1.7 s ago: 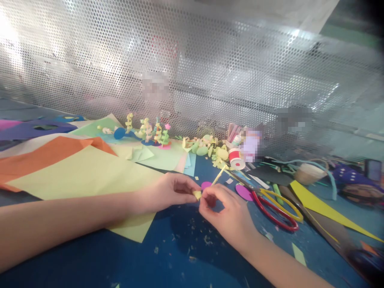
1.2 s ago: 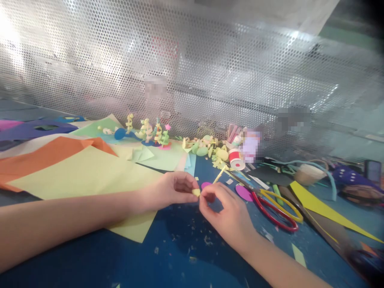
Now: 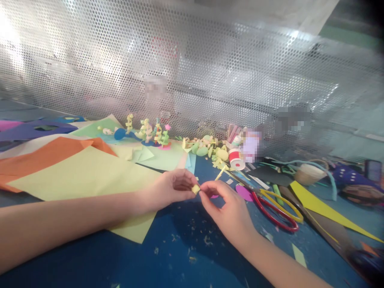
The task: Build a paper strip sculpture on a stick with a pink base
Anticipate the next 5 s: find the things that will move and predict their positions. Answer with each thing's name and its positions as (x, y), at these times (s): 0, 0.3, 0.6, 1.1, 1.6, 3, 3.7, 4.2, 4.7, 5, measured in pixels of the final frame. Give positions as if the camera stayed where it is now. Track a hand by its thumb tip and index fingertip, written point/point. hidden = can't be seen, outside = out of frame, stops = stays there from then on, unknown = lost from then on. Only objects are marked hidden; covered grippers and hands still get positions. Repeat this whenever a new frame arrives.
small yellow paper star: (196, 189) (196, 190) (196, 193) (198, 200) (196, 188) (196, 189) stops
left hand: (196, 196)/(197, 185) (196, 197)/(198, 187) (197, 199)/(199, 192) (199, 207)/(203, 198) (198, 195)/(198, 187) (199, 195)/(201, 188) (198, 195)/(203, 191) (197, 193)/(199, 190) (198, 197)/(201, 190) (197, 197)/(200, 189)
right hand: (205, 193)/(202, 190) (205, 194)/(202, 192) (206, 197)/(202, 197) (207, 202)/(206, 206) (205, 196)/(202, 194) (205, 195)/(203, 193) (205, 197)/(203, 198) (202, 198)/(200, 196) (202, 194)/(201, 197) (202, 191)/(202, 196)

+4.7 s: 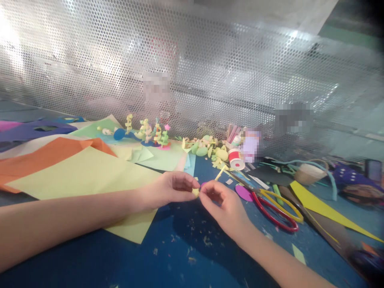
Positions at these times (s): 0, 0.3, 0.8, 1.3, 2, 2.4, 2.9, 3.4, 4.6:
left hand: (197, 197)/(200, 190) (196, 197)/(199, 189) (197, 189)/(199, 184) (196, 190)/(198, 184) (196, 194)/(197, 186) (196, 192)/(199, 184) (197, 190)/(199, 185) (198, 197)/(201, 195) (198, 189)/(198, 183)
right hand: (201, 194)/(201, 198) (201, 191)/(202, 196) (201, 191)/(202, 188) (202, 194)/(201, 192) (201, 194)/(200, 193) (203, 190)/(201, 189) (202, 193)/(200, 192) (205, 199)/(202, 200) (203, 187)/(199, 184)

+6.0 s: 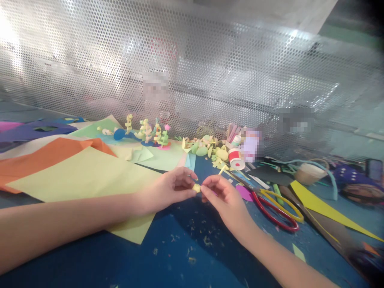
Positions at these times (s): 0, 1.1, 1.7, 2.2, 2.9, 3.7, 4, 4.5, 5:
left hand: (197, 194)/(198, 181) (197, 194)/(202, 187) (199, 192)/(204, 188) (199, 197)/(207, 191) (197, 192)/(201, 188) (198, 195)/(198, 192) (199, 198)/(202, 193) (198, 190)/(200, 186) (198, 188)/(198, 187)
right hand: (202, 186)/(204, 186) (199, 190)/(202, 191) (201, 189)/(201, 192) (199, 192)/(200, 195) (201, 191)/(198, 192) (197, 194)/(199, 196) (199, 194)/(203, 198) (201, 187)/(199, 196) (201, 191)/(202, 192)

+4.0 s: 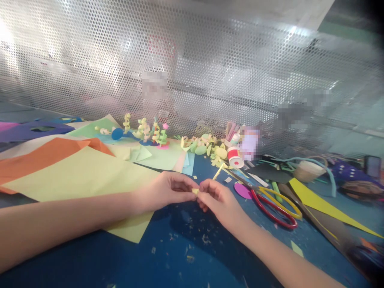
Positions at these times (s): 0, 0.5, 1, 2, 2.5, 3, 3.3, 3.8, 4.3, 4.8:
left hand: (197, 197)/(200, 192) (195, 188)/(198, 185) (195, 187)/(196, 185) (195, 190)/(198, 187) (195, 190)/(197, 186) (196, 193)/(198, 188) (195, 191)/(196, 185) (195, 199)/(192, 186) (194, 189)/(195, 182) (195, 193)/(197, 188)
right hand: (197, 192)/(201, 196) (199, 185)/(197, 194) (199, 190)/(200, 191) (201, 192)/(200, 191) (201, 191)/(198, 189) (201, 193)/(199, 193) (201, 192)/(200, 193) (202, 196)/(200, 197) (202, 188)/(200, 187) (201, 193)/(201, 193)

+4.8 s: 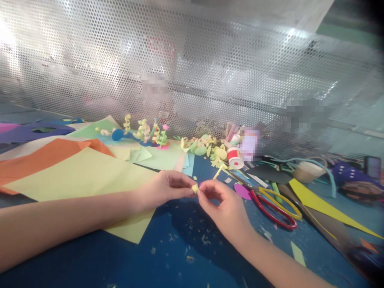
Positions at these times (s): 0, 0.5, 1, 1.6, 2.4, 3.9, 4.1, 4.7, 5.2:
left hand: (195, 194)/(197, 188) (195, 193)/(198, 187) (196, 200)/(199, 193) (194, 191)/(196, 179) (194, 192)/(192, 184) (192, 189)/(192, 190) (192, 190)/(193, 190) (196, 196)/(196, 188) (196, 191)/(196, 186)
right hand: (201, 193)/(200, 193) (201, 193)/(198, 194) (202, 200)/(200, 202) (201, 191)/(198, 191) (201, 194)/(202, 194) (205, 187)/(203, 185) (203, 188)/(201, 188) stops

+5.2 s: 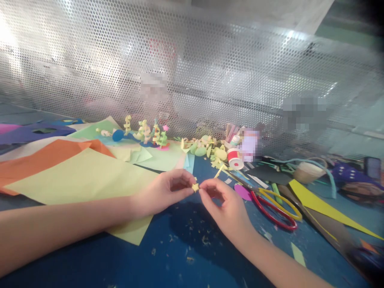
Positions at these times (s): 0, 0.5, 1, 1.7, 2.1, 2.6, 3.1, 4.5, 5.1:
small yellow paper star: (196, 187) (195, 190) (196, 193) (194, 188) (195, 190) (195, 190) (260, 165) (237, 182) hidden
large pale yellow paper sheet: (100, 186) (100, 186) (100, 186) (100, 186) (100, 186) (100, 186) (100, 186) (105, 190) (137, 196)
left hand: (196, 192)/(196, 187) (195, 190)/(200, 186) (197, 197)/(202, 192) (195, 192)/(198, 185) (194, 192)/(197, 185) (195, 193)/(197, 189) (172, 149)/(175, 159) (132, 189)/(139, 166) (165, 183)/(165, 167)
right hand: (203, 192)/(201, 191) (202, 191)/(200, 191) (203, 197)/(202, 198) (202, 192)/(199, 189) (202, 194)/(200, 195) (203, 195)/(200, 195) (258, 168)/(260, 171) (239, 185)/(236, 181) (209, 208)/(208, 192)

